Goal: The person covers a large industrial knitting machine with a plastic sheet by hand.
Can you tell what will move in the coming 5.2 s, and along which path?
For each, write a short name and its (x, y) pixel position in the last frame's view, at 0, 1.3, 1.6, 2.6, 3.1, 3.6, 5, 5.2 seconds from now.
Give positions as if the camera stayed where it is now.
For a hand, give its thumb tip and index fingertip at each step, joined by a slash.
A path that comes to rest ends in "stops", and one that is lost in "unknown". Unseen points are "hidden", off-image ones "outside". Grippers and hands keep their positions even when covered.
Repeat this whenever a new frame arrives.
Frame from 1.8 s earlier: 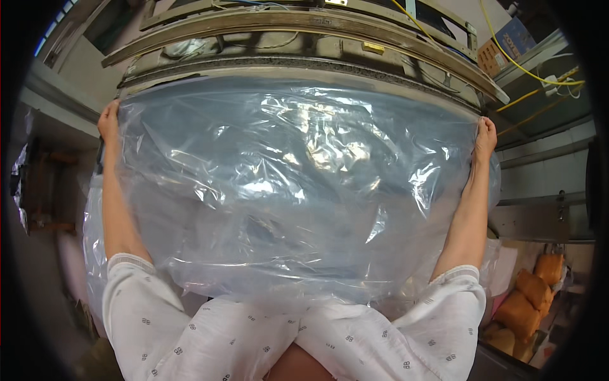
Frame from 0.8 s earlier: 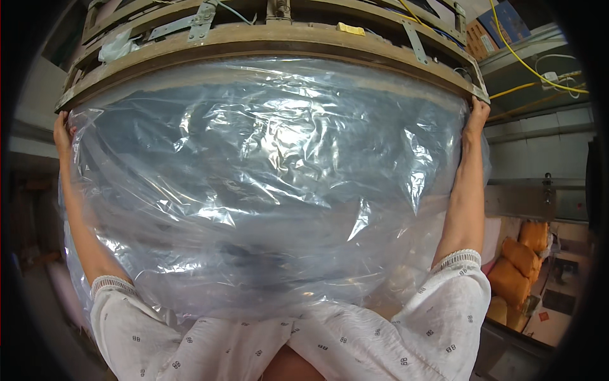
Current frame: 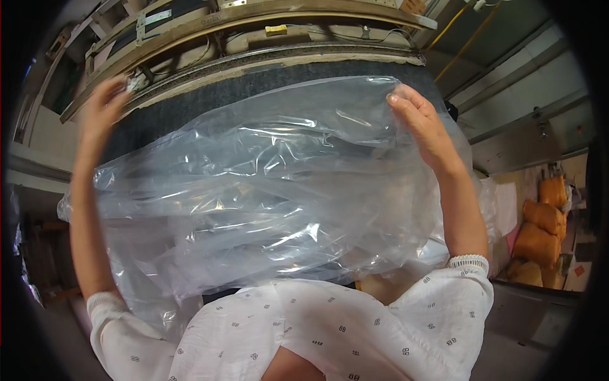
large clear plastic sheet: (271, 190) (295, 246) (330, 202) (216, 203) (228, 206) (243, 203) (262, 187) (249, 186)
left hand: (121, 104)/(119, 84) (101, 172)/(101, 170) (83, 170)/(82, 175) (79, 164)/(85, 170) (95, 149)/(95, 149) (91, 155)/(90, 157) (81, 193)/(82, 191) (68, 215)/(70, 208)
right hand: (392, 98)/(396, 109) (471, 260)/(472, 257) (541, 121)/(532, 116) (321, 159)/(318, 158) (479, 128)/(467, 115) (407, 184)/(385, 169) (402, 92)/(405, 93) (379, 65)/(384, 66)

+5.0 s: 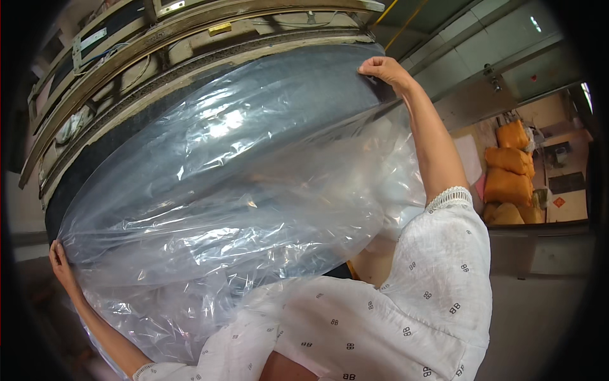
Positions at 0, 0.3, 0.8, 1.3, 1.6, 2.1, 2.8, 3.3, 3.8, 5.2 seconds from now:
large clear plastic sheet: (238, 195) (225, 197) (232, 227) (200, 203) (209, 196) (192, 184) (192, 179) (188, 217) (221, 238) (245, 179)
left hand: (57, 247)/(57, 244) (52, 275)/(51, 266) (82, 361)/(77, 352) unknown
right hand: (359, 74)/(363, 74) (333, 50)/(338, 50) (308, 60)/(316, 56) outside (344, 34)/(345, 33) (348, 29)/(352, 30) (373, 24)/(369, 31) (308, 63)/(306, 62) (291, 118)/(287, 105) (357, 93)/(365, 77)

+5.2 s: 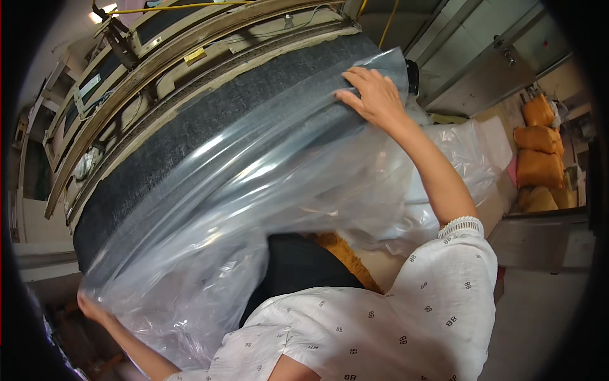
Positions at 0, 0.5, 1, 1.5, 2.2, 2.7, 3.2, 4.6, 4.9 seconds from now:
large clear plastic sheet: (243, 195) (247, 187) (219, 227) (184, 242) (252, 210) (265, 215) (249, 217) (204, 210) (203, 200)
left hand: (80, 291)/(78, 289) (76, 266)/(75, 266) (65, 257)/(66, 260) (72, 249)/(72, 251) (70, 238)/(71, 237) (77, 251)/(76, 251) (77, 261)/(76, 261) (77, 214)/(79, 213) (76, 202)/(77, 202)
right hand: (344, 93)/(352, 73) (363, 53)/(368, 41) (279, 181)/(282, 186) (346, 99)/(304, 94) (494, 100)/(497, 84) (405, 107)/(404, 87) (353, 96)/(363, 83) (361, 25)/(364, 24) (348, 21)/(352, 23)

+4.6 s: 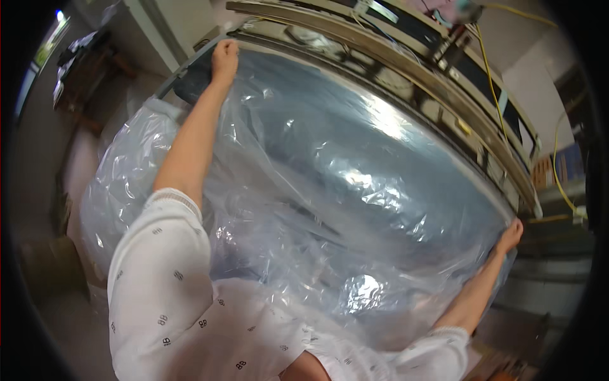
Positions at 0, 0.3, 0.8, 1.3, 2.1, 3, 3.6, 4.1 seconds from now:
large clear plastic sheet: (333, 195) (338, 187) (340, 184) (352, 199) (341, 234) (399, 253) (361, 250) (333, 254)
left hand: (233, 44)/(235, 45) (246, 38)/(245, 38) (233, 37)/(229, 36) (233, 44)/(233, 45) (252, 50)/(258, 40) (365, 135)/(363, 130) (206, 188)/(202, 187) (184, 208)/(183, 206)
right hand: (517, 220)/(517, 220) (515, 208)/(514, 210) (516, 210)/(518, 217) (532, 215)/(524, 205) (459, 315)/(468, 308) (514, 221)/(515, 222) (458, 175)/(463, 178) (432, 179)/(434, 171)

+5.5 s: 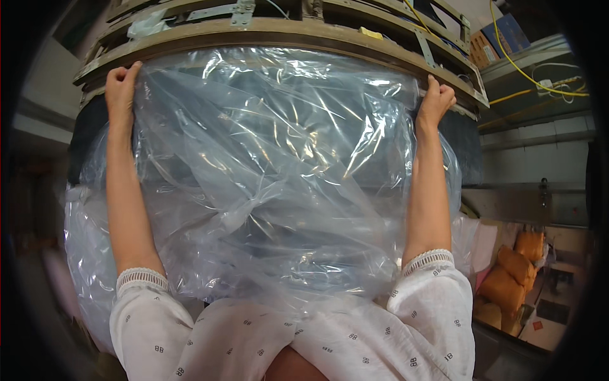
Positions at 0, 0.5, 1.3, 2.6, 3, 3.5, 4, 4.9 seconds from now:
large clear plastic sheet: (281, 181) (291, 185) (353, 325) (349, 260) (313, 184) (272, 201) (251, 200) (313, 213)
left hand: (138, 64)/(130, 73) (96, 77)/(103, 76) (434, 261)/(443, 252) (83, 127)/(82, 123) (65, 156)/(64, 157) (70, 125)/(68, 126) (81, 106)/(78, 106) (85, 102)/(84, 102)
right hand: (430, 77)/(438, 89) (418, 95)/(426, 102) (451, 269)/(431, 263) (547, 246)/(559, 236) (469, 152)/(476, 142) (476, 125)/(483, 131) (298, 260)/(301, 246) (447, 266)/(446, 259)

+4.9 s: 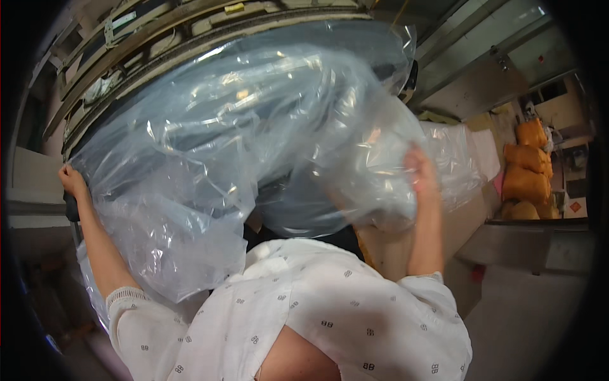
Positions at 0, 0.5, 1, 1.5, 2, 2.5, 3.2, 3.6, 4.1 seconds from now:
large clear plastic sheet: (247, 152) (258, 142) (245, 150) (241, 154) (199, 147) (208, 135) (201, 137) (224, 123) (260, 123)
left hand: (67, 163)/(66, 165) (66, 181)/(65, 182) (61, 202)/(59, 203) (39, 255)/(38, 249) (59, 153)/(63, 157) (80, 126)/(81, 127) (72, 142)/(73, 143) (66, 156)/(67, 155) (86, 140)/(86, 134)
right hand: (420, 156)/(416, 150) (413, 36)/(430, 27) (367, 53)/(365, 36) (328, 46)/(331, 40) (380, 4)/(381, 3) (365, 14)/(367, 15) (372, 10)/(377, 16) (373, 9)/(375, 16) (356, 62)/(368, 44)

